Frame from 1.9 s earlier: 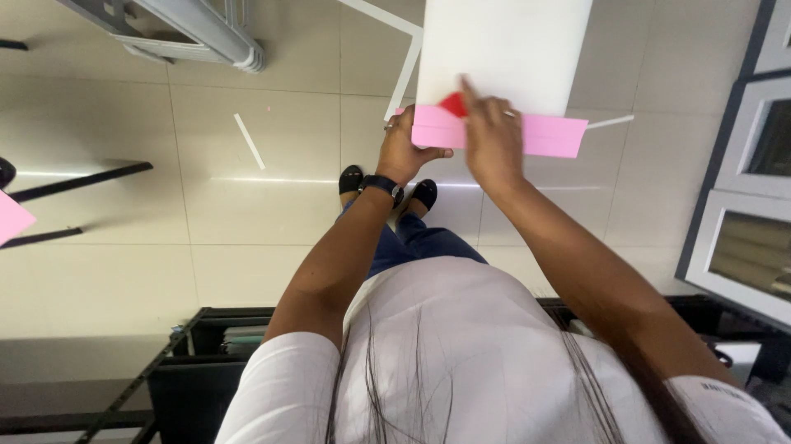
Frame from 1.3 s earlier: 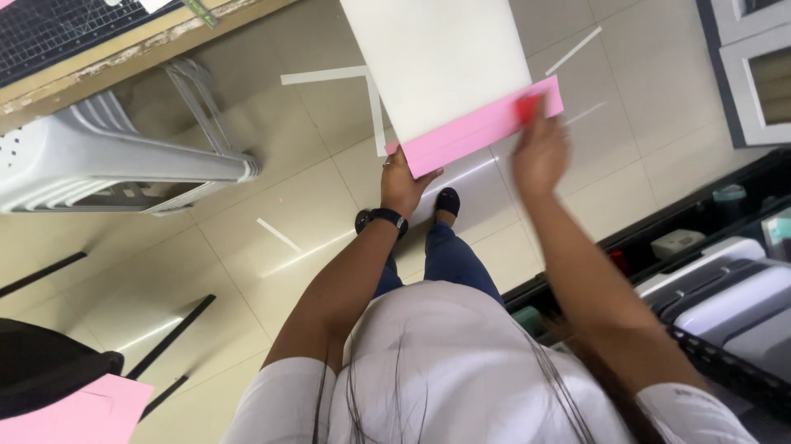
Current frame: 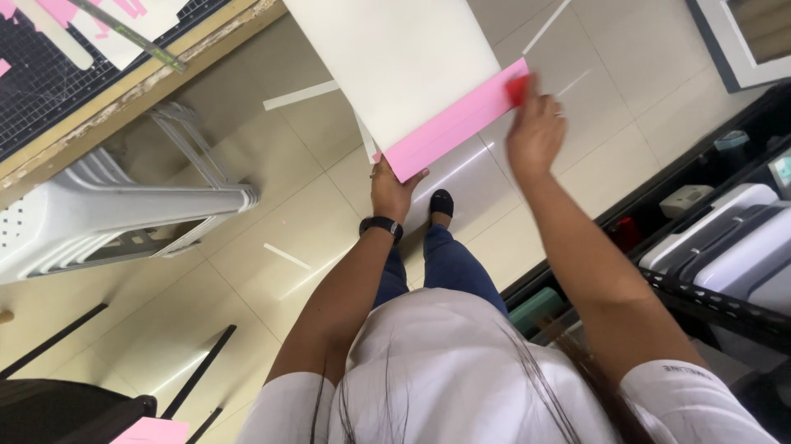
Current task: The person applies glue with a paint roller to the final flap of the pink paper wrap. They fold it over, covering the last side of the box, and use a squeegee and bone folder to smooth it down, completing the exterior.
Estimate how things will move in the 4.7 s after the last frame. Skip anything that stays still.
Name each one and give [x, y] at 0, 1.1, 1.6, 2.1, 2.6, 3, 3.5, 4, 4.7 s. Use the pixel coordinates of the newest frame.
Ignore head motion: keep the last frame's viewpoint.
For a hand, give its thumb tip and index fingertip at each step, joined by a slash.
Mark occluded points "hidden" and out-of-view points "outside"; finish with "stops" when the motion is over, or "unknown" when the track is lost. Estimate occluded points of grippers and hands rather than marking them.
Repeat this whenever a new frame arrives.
pink paper-wrapped box: [455, 121] [463, 116] [458, 121] [456, 120] [456, 122] [410, 246] [39, 366] outside outside
red squeegee: [518, 89] [401, 157] [474, 100] [525, 88] [588, 62] [427, 76] [413, 86] stops
left hand: [427, 172]/[394, 152] [415, 174]/[395, 155] [424, 170]/[397, 150] [429, 171]/[401, 154] [428, 185]/[414, 169] [375, 302]/[362, 280] outside unknown
right hand: [523, 110]/[534, 74] [411, 172]/[410, 141] [486, 130]/[484, 110] [535, 106]/[545, 72] [588, 81]/[611, 42] [437, 91]/[427, 53] [233, 297]/[146, 249] outside outside

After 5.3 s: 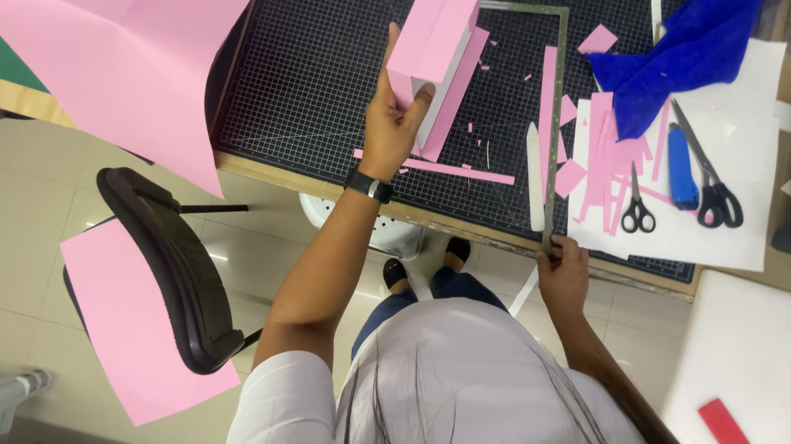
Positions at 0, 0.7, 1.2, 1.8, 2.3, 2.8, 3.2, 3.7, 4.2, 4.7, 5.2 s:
pink paper-wrapped box: [435, 62] [434, 65] [396, 62] [304, 30] [225, 36] [364, 30] [409, 42] [448, 63] [442, 71] [447, 79] [455, 73]
metal L-shaped ruler: [556, 123] [474, 112] [511, 81] [603, 40] [603, 40] [603, 40] [616, 80] [610, 97] [571, 114] [459, 129] [429, 130]
small black scissors: [637, 207] [637, 207] [637, 207] [637, 207] [637, 207] [637, 207] [630, 185] [652, 218] [654, 199] stops
long pink paper strip: [439, 168] [439, 168] [439, 168] [439, 168] [567, 32] hidden hidden hidden hidden hidden hidden
left hand: [429, 87]/[386, 31] [433, 79]/[390, 25] [359, 52]/[341, 29] [217, 17]/[225, 25] [116, 114]/[119, 142] [268, 78]/[256, 68] [331, 83]/[319, 63] [395, 88]/[375, 54] [421, 120]/[409, 99] [438, 128]/[426, 108] [434, 143]/[414, 103]
right hand: [540, 254]/[553, 241] [425, 192]/[456, 164] [502, 153]/[514, 127] [431, 209]/[418, 177] [497, 54]/[530, 27] [442, 153]/[460, 115] [615, 174]/[639, 171] [614, 166]/[628, 163] [558, 175]/[570, 150] [420, 201]/[446, 177] [449, 158]/[457, 141]

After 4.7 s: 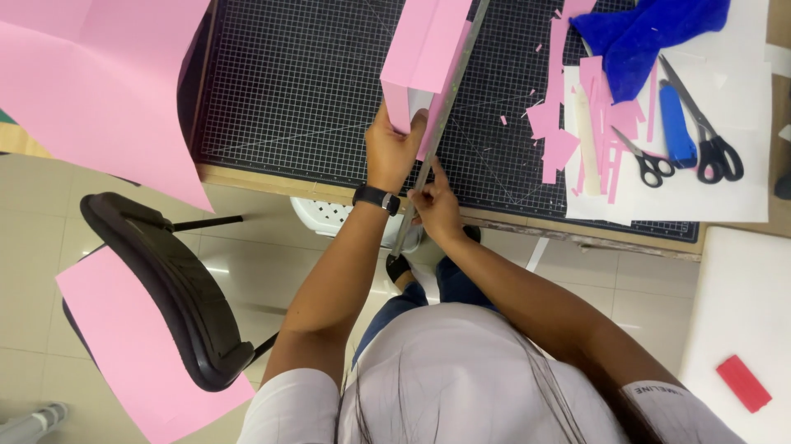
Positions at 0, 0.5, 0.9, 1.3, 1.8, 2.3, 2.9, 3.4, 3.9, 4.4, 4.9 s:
pink paper-wrapped box: [426, 62] [429, 54] [452, 47] [453, 23] stops
metal L-shaped ruler: [445, 111] [414, 116] [421, 127] [426, 132] outside outside outside outside outside outside outside
blue utility knife: [676, 123] [676, 123] [676, 123] [676, 123] [676, 123] [684, 110] [524, 97] [512, 97] [512, 89] [507, 93] [492, 55]
left hand: [423, 115]/[408, 95] [421, 131]/[395, 92] [423, 150]/[394, 117] [448, 188]/[440, 183] [464, 64]/[469, 74] [449, 74]/[454, 78] [450, 67]/[457, 73] [450, 76]/[457, 85] [452, 70]/[456, 78] [450, 64]/[455, 77] [458, 51]/[459, 52]
right hand: [414, 192]/[438, 164] [438, 144]/[445, 126] [439, 124]/[446, 103] [440, 121]/[445, 94] [462, 134]/[460, 98] [683, 123]/[705, 114] [533, 101]/[522, 87] [519, 99]/[512, 104] [517, 83]/[511, 81] [510, 94]/[513, 72] [489, 66]/[505, 43]

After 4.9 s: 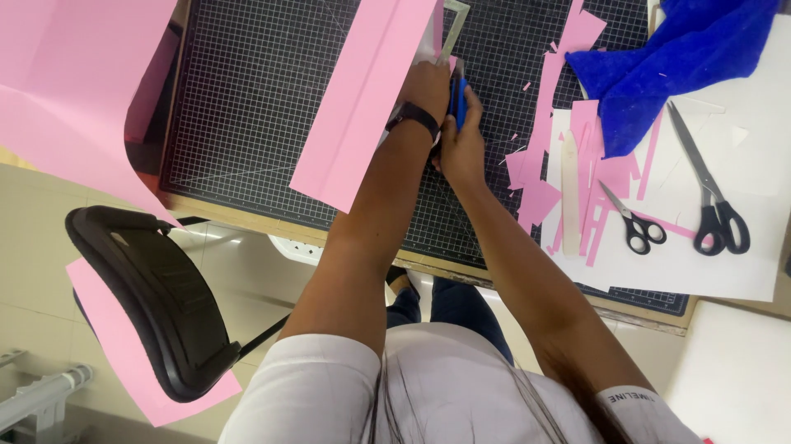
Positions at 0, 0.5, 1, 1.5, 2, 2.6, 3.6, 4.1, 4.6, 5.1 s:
pink paper-wrapped box: [365, 101] [365, 101] [365, 101] [365, 101] [365, 101] [365, 101] [365, 101] [365, 101] [365, 101] [332, 123]
metal L-shaped ruler: [452, 35] [452, 31] [450, 39] [447, 48] [441, 58] [431, 83] [431, 86] [431, 88] [417, 119] [394, 165]
blue utility knife: [459, 99] [449, 88] [449, 73] hidden hidden hidden hidden [436, 189] [479, 250] [395, 245]
long pink paper strip: hidden hidden hidden hidden hidden hidden hidden [445, 144] [507, 104] [507, 104]
left hand: [435, 78]/[437, 78] [433, 85]/[430, 95] [442, 88]/[433, 86] [424, 94]/[425, 77] [412, 96]/[423, 86] [404, 121]/[428, 78] [411, 124]/[428, 89] [410, 112]/[428, 81] [427, 198]/[442, 180] [326, 140]/[284, 113]
right hand: [450, 115]/[471, 87] [431, 114]/[466, 73] [410, 120]/[457, 78] [396, 150]/[443, 117] [384, 190]/[424, 156] [381, 192]/[419, 168] [363, 283]/[384, 238] [422, 231]/[452, 183] [430, 263]/[452, 255] [353, 277]/[365, 271]

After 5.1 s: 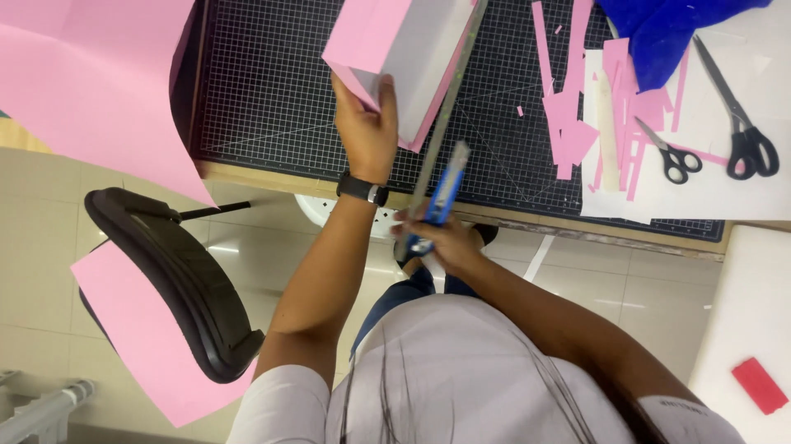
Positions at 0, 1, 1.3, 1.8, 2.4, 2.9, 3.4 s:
pink paper-wrapped box: [402, 55] [370, 133] [361, 134] [402, 76] [454, 71] [466, 69] [459, 59]
metal L-shaped ruler: [445, 111] [533, 118] [523, 116] [496, 120] [440, 189] [444, 167] [438, 160]
blue utility knife: [442, 197] [569, 215] [552, 213] [509, 212] [463, 213] [507, 79] [505, 63]
left hand: [389, 79]/[347, 51] [431, 226]/[449, 266] [351, 210]/[347, 215] [408, 102]/[356, 69] [465, 98]/[407, 41] [450, 144]/[423, 103] [457, 192]/[464, 186]
right hand: [410, 226]/[422, 220] [527, 244]/[537, 206] [518, 240]/[528, 209] [470, 245]/[488, 198] [435, 235]/[449, 205] [468, 108]/[486, 94] [473, 94]/[487, 75]

